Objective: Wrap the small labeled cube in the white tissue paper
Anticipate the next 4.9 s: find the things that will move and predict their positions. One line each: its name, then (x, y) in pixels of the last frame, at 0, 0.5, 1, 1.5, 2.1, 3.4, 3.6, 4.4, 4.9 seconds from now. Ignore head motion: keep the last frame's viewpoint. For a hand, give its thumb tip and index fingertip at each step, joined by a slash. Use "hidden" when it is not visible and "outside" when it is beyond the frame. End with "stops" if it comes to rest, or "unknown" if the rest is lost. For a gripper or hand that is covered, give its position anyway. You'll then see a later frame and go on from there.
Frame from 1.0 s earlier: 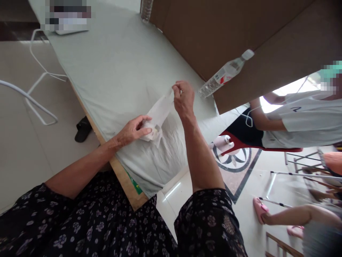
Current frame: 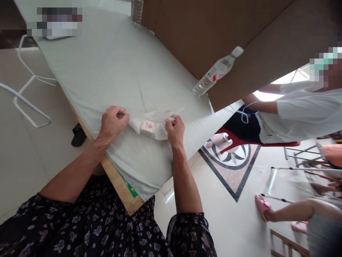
small labeled cube: (148, 128) (148, 128) (148, 128) (149, 128) (188, 126) (186, 125) (181, 124) (146, 125) (146, 124)
white tissue paper: (151, 125) (156, 120) (149, 122) (149, 124) (146, 125) stops
left hand: (125, 115)/(124, 115) (145, 133)/(151, 127) (139, 130)/(136, 131) (142, 143)/(145, 120) (144, 139)/(147, 118) (141, 131)/(143, 117) (141, 131)/(143, 114) (135, 140)/(138, 119) (127, 153)/(134, 137)
right hand: (167, 119)/(168, 116) (171, 121)/(169, 121) (154, 145)/(151, 147) (150, 132)/(152, 120) (168, 132)/(170, 122) (181, 127)/(191, 120) (176, 127)/(184, 119) (145, 131)/(146, 118) (146, 155)/(146, 147)

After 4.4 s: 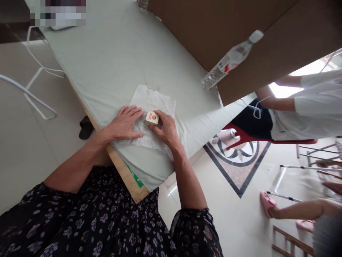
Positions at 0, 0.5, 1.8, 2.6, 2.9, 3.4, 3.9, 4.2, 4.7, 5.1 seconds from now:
small labeled cube: (152, 119) (152, 118) (152, 124) (145, 125) (144, 124) (147, 125) (149, 126) (151, 126) stops
white tissue paper: (151, 118) (151, 117) (154, 115) (151, 113) (150, 112) (153, 112) (158, 114) stops
left hand: (141, 133)/(144, 113) (133, 146)/(140, 130) (148, 121)/(144, 122) (132, 117)/(128, 111) (133, 120)/(124, 108) (138, 118)/(133, 120) (143, 120)/(147, 118) (149, 125)/(151, 123) (150, 128)/(151, 124) (150, 128)/(152, 125)
right hand: (150, 125)/(152, 111) (152, 148)/(152, 140) (166, 120)/(165, 122) (145, 129)/(144, 121) (145, 128)/(144, 121) (145, 128)/(144, 122) (147, 130)/(147, 125) (166, 131)/(165, 126) (163, 124)/(175, 117) (163, 123)/(171, 111)

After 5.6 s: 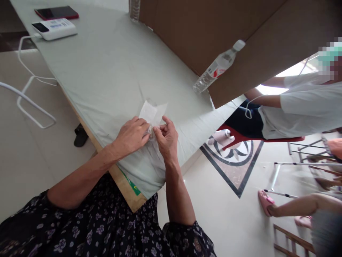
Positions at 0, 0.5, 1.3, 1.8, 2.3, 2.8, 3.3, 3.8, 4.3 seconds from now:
small labeled cube: (149, 131) (149, 131) (147, 132) (149, 133) (148, 133) (147, 132) (143, 138) (146, 135) (145, 131)
white tissue paper: (152, 120) (151, 119) (149, 119) (149, 120) (148, 120) (148, 124) (143, 138) (146, 132) (145, 128)
left hand: (147, 133)/(148, 132) (146, 133)/(149, 128) (147, 133)/(148, 119) (146, 133)/(154, 123) (146, 134)/(153, 127) (147, 133)/(149, 123) (142, 137)/(144, 130) (145, 130)/(139, 131) (148, 130)/(150, 121)
right hand: (154, 127)/(161, 116) (152, 128)/(157, 115) (152, 135)/(150, 115) (152, 122)/(150, 116) (149, 112)/(154, 111) (148, 111)/(150, 114) (146, 146)/(142, 137) (149, 128)/(147, 128) (151, 123)/(148, 120)

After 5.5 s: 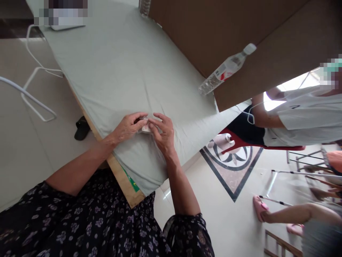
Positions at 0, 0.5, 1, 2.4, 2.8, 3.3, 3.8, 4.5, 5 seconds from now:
small labeled cube: (146, 126) (148, 126) (148, 124) (147, 125) (148, 131) (146, 134) (146, 133) (153, 122) (153, 122)
white tissue paper: (146, 126) (148, 125) (148, 124) (148, 124) (151, 123) (151, 126) (151, 122) (153, 118) (161, 112)
left hand: (147, 121)/(148, 116) (146, 122)/(148, 115) (143, 125)/(144, 108) (140, 132)/(147, 110) (145, 138)/(150, 118) (145, 131)/(149, 117) (144, 125)/(141, 122) (128, 109)/(128, 108) (157, 124)/(159, 116)
right hand: (150, 124)/(146, 120) (150, 132)/(144, 125) (148, 133)/(158, 111) (153, 114)/(149, 116) (162, 92)/(159, 95) (154, 113)/(160, 118) (164, 119)/(163, 124) (176, 113)/(179, 113) (163, 121)/(165, 114)

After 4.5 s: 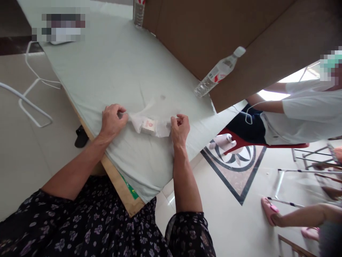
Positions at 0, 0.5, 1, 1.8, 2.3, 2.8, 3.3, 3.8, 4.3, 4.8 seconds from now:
small labeled cube: (149, 126) (149, 126) (149, 126) (186, 130) (185, 130) (185, 130) (185, 130) (166, 124) (146, 125) (146, 125)
white tissue paper: (150, 123) (157, 117) (151, 123) (150, 125) (145, 124) stops
left hand: (124, 114)/(124, 113) (153, 128)/(155, 120) (135, 127)/(131, 126) (135, 138)/(133, 128) (141, 131)/(141, 116) (141, 134)/(140, 118) (140, 142)/(139, 119) (139, 138)/(139, 116) (139, 139)/(139, 116) (127, 154)/(133, 140)
right hand: (172, 117)/(176, 116) (159, 125)/(161, 118) (154, 149)/(150, 151) (184, 130)/(190, 122) (148, 133)/(154, 119) (153, 128)/(155, 119) (172, 127)/(176, 118) (163, 126)/(168, 114) (146, 132)/(145, 118) (149, 151)/(149, 139)

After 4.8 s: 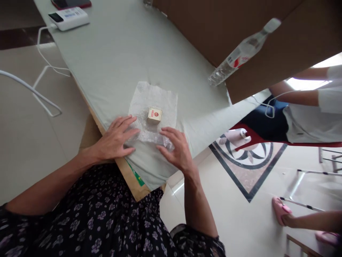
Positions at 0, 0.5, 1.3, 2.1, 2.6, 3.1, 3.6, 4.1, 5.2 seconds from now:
small labeled cube: (154, 116) (154, 116) (155, 119) (156, 120) (151, 120) (150, 119) (151, 119) hidden (158, 123)
white tissue paper: (153, 115) (154, 105) (156, 107) (158, 108) (157, 107) (155, 107) (157, 105) (163, 106) (167, 111)
left hand: (134, 144)/(141, 130) (145, 120)/(146, 116) (154, 113)/(151, 116) (154, 114)/(152, 116) (147, 117)/(148, 110) (135, 115)/(130, 109) (138, 115)/(132, 117) (149, 115)/(150, 115) (154, 122)/(158, 123)
right hand: (156, 142)/(157, 130) (163, 119)/(160, 122) (160, 114)/(159, 117) (164, 114)/(162, 116) (154, 122)/(151, 120) (154, 121)/(148, 118) (154, 120)/(149, 118) (152, 121)/(151, 119) (167, 121)/(179, 111)

